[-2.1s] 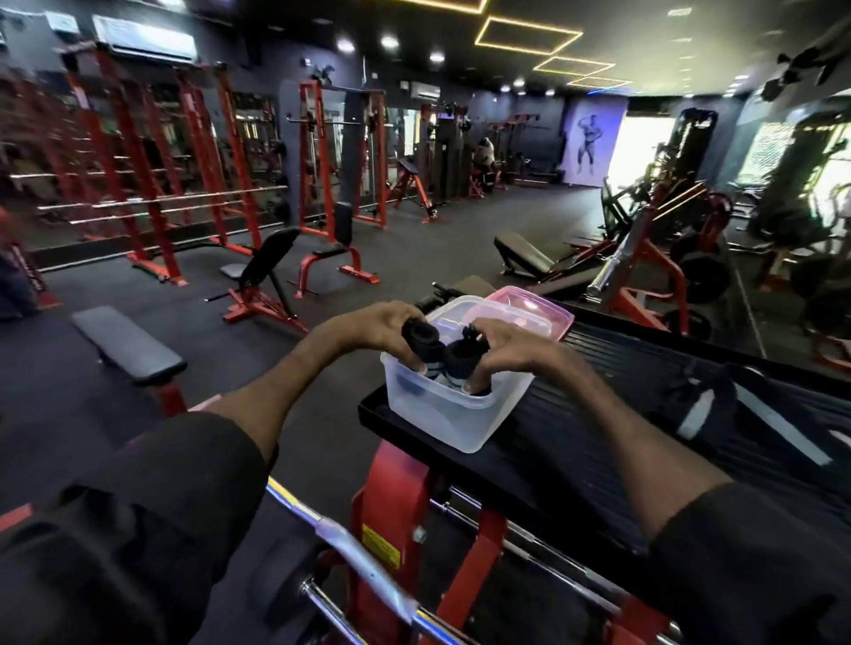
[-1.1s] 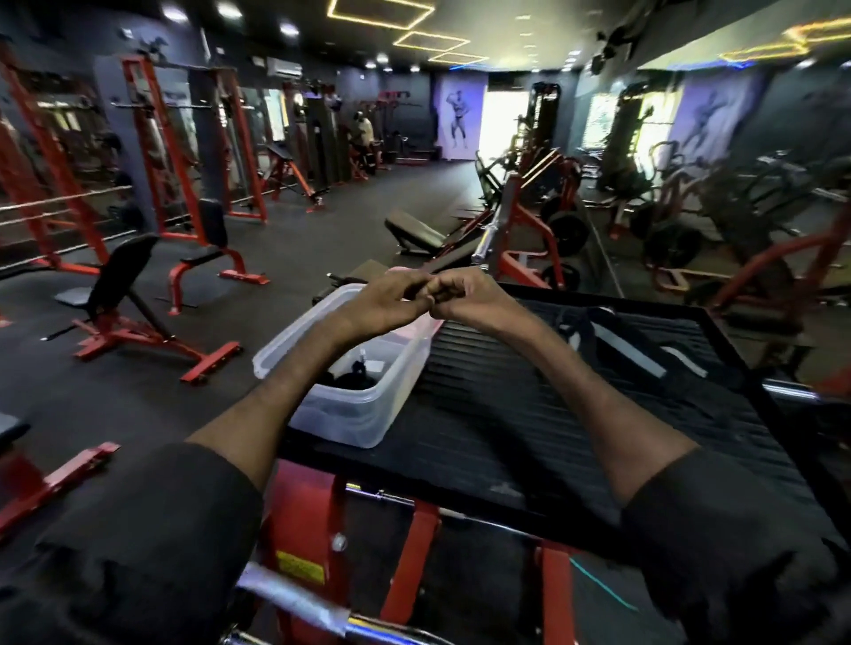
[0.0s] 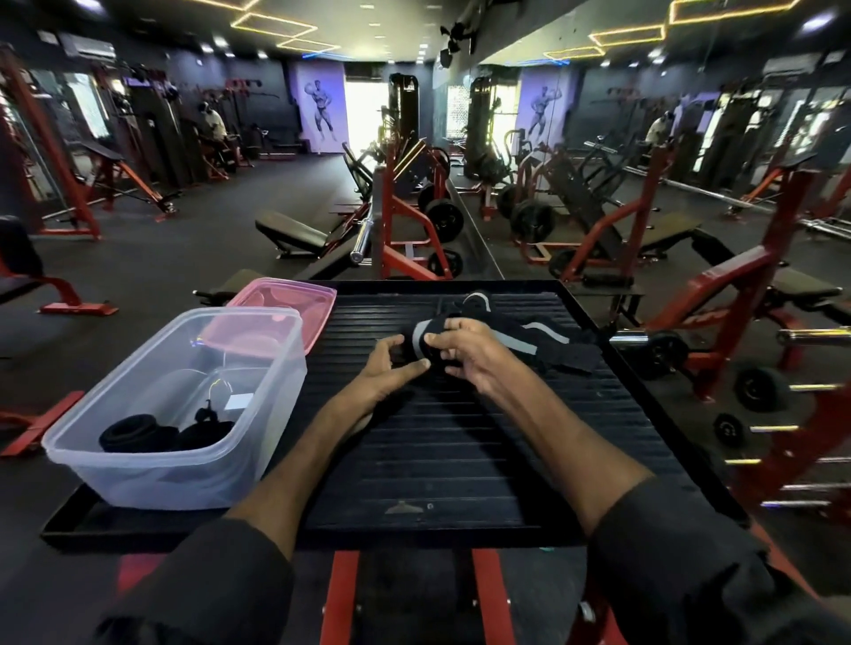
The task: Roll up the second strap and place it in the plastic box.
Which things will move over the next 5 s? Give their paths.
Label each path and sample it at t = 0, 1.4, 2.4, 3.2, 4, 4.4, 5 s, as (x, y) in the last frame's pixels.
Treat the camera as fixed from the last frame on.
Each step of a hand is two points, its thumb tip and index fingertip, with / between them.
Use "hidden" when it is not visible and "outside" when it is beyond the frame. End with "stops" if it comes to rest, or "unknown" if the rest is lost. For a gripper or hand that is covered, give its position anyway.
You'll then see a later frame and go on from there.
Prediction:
black strap with grey stripe: (439, 340) (423, 349) (399, 418) (400, 385) (405, 395) (408, 372) (367, 357)
black strap with grey stripe: (545, 336) (508, 346) (517, 476) (528, 499) (500, 459) stops
left hand: (426, 361)/(404, 339) (376, 295)/(377, 298) (385, 310)/(392, 317) (354, 279)/(368, 277) (392, 330)/(399, 329) (408, 344)/(417, 351) (366, 291)/(382, 287)
right hand: (427, 338)/(431, 329) (513, 370)/(515, 364) (485, 395)/(477, 350) (438, 417)/(426, 379) (402, 336)/(397, 306) (403, 288)/(408, 275) (385, 227)/(400, 210)

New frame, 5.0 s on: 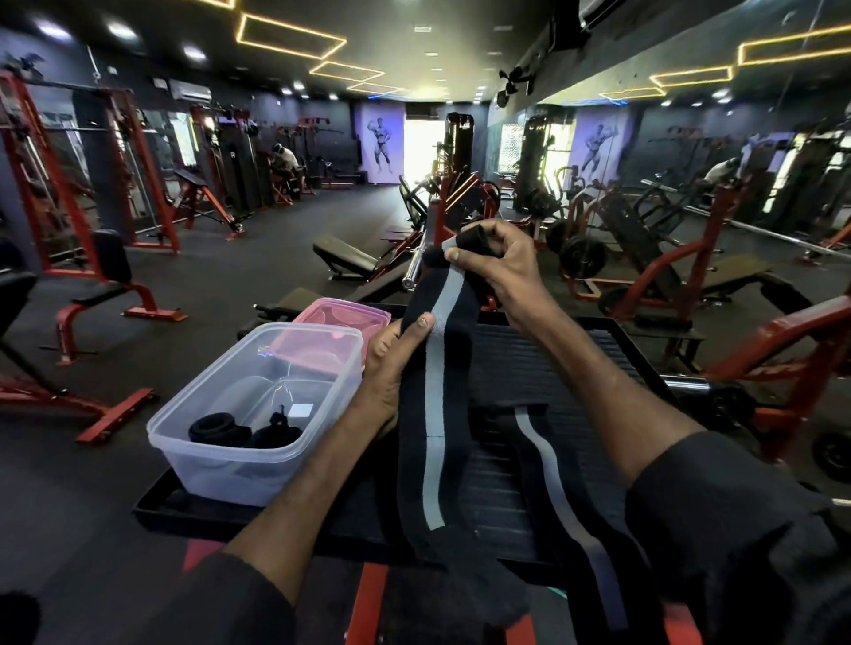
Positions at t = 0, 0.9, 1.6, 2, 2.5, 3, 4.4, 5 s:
black strap with grey stripe: (436, 379) (464, 453) (461, 453) (460, 449) (463, 451) (463, 452) stops
left hand: (433, 317)/(446, 315) (466, 403)/(460, 427) (458, 379)/(458, 365) (455, 383)/(454, 363) (459, 386)/(456, 370) (458, 391)/(461, 380) (462, 404)/(463, 397) (456, 418)/(454, 393)
right hand: (452, 260)/(467, 245) (479, 359)/(483, 349) (478, 377)/(477, 369) (475, 365)/(466, 359) (470, 373)/(468, 369) (467, 395)/(467, 375) (474, 388)/(473, 383) (476, 392)/(471, 376)

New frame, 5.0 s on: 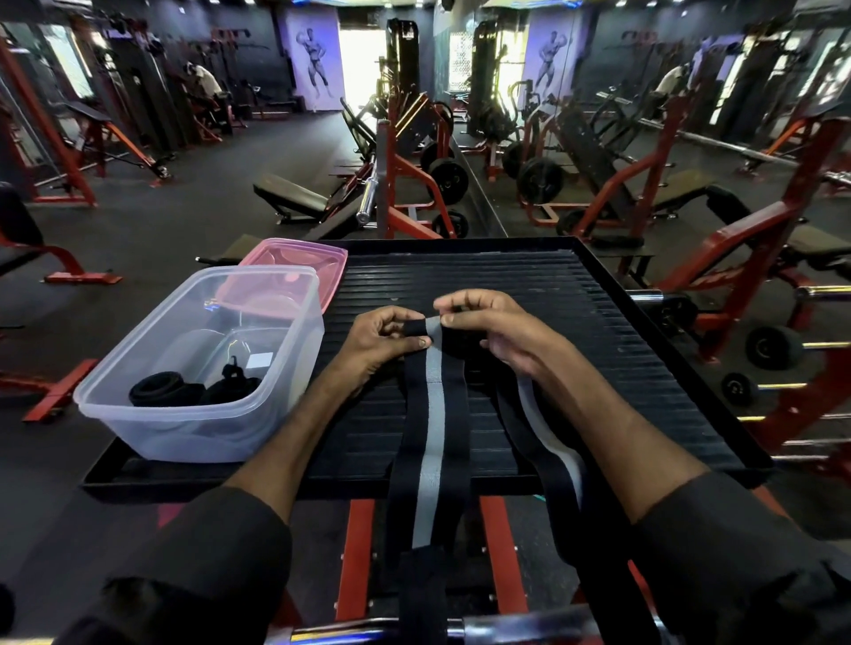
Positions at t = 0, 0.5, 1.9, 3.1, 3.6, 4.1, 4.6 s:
black strap with grey stripe: (435, 388) (435, 389) (432, 412) (422, 363) (433, 364) (435, 358) (434, 356)
left hand: (427, 349)/(423, 324) (425, 348)/(423, 325) (422, 374)/(427, 359) (414, 341)/(410, 314) (424, 348)/(420, 326) (425, 345)/(417, 313) (423, 340)/(419, 317)
right hand: (445, 320)/(438, 304) (441, 327)/(436, 326) (439, 371)/(433, 347) (429, 322)/(424, 318) (440, 345)/(432, 320) (439, 314)/(433, 307) (435, 317)/(430, 312)

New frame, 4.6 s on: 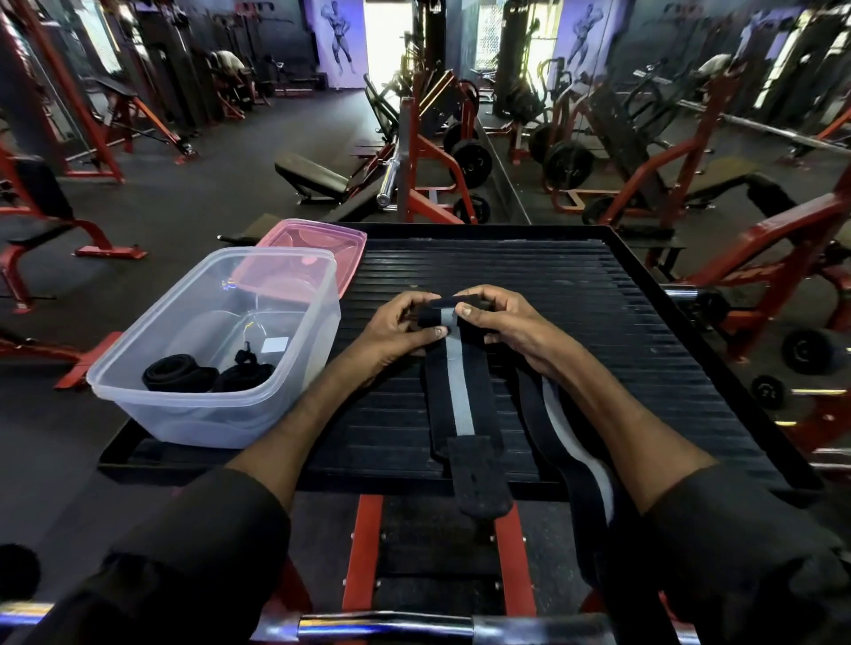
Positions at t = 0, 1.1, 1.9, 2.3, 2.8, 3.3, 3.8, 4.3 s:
black strap with grey stripe: (453, 348) (455, 344) (452, 343) (459, 339) (457, 333) (452, 332) (452, 322) (454, 322)
left hand: (443, 332)/(440, 307) (446, 346)/(445, 311) (445, 355)/(442, 309) (442, 345)/(443, 317) (449, 361)/(444, 329) (442, 360)/(444, 309) (447, 343)/(447, 321) (451, 357)/(439, 309)
right hand: (456, 308)/(451, 302) (463, 326)/(455, 308) (457, 330)/(450, 319) (471, 358)/(453, 315) (473, 351)/(453, 308) (458, 339)/(454, 313) (460, 349)/(462, 310) (468, 311)/(457, 291)

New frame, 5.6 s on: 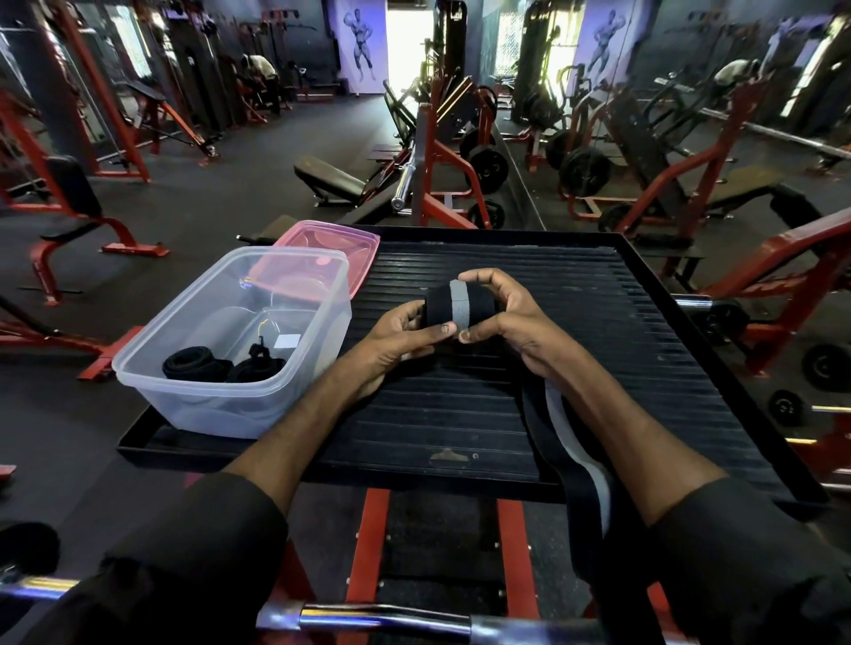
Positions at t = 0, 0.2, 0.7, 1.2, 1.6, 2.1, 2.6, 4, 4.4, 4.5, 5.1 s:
black strap with grey stripe: (460, 306) (455, 304) (429, 334) (401, 338) stops
black strap with grey stripe: (578, 456) (578, 456) (578, 456) (578, 456) (578, 456) (578, 456) (582, 432) (595, 412) (590, 405) (591, 402) (589, 379)
left hand: (453, 331)/(448, 308) (449, 333)/(443, 307) (375, 298)/(379, 295) (384, 298)/(385, 289) (480, 277)/(495, 258) (498, 301)/(517, 296) (510, 324)/(514, 322) (526, 333)/(519, 315) (522, 336)/(522, 314) (525, 333)/(524, 315) (530, 323)/(528, 299)
right hand: (464, 344)/(460, 287) (463, 338)/(449, 293) (419, 365)/(421, 328) (412, 365)/(404, 305) (535, 307)/(522, 287) (547, 313)/(532, 301) (535, 351)/(517, 336) (545, 310)/(533, 315) (542, 313)/(532, 318) (542, 314)/(533, 314) (550, 322)/(541, 298)

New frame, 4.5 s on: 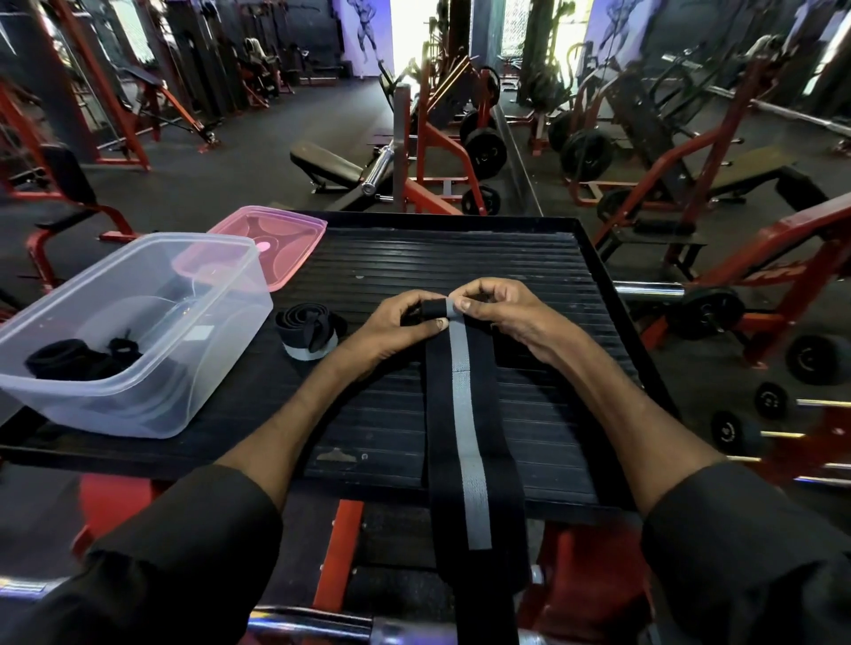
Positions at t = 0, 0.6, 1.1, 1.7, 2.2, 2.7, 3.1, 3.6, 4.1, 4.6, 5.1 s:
black strap with grey stripe: (463, 403) (469, 382) (470, 381) (473, 374) (473, 367) (470, 360) (476, 361) (478, 361) (472, 345) (473, 346) (469, 333)
left hand: (441, 325)/(445, 305) (451, 314)/(449, 289) (453, 317)/(450, 292) (455, 320)/(455, 301) (458, 326)/(452, 297) (459, 299)/(459, 284) (457, 330)/(458, 312) (460, 335)/(458, 311) (456, 326)/(455, 300) (462, 331)/(455, 304) (461, 318)/(459, 297)
right hand: (455, 305)/(451, 304) (471, 313)/(461, 287) (464, 298)/(461, 303) (467, 321)/(464, 297) (463, 297)/(461, 305) (463, 286)/(460, 287) (466, 319)/(466, 299) (473, 311)/(464, 292) (470, 307)/(469, 293) (479, 306)/(466, 281) (469, 289)/(470, 286)

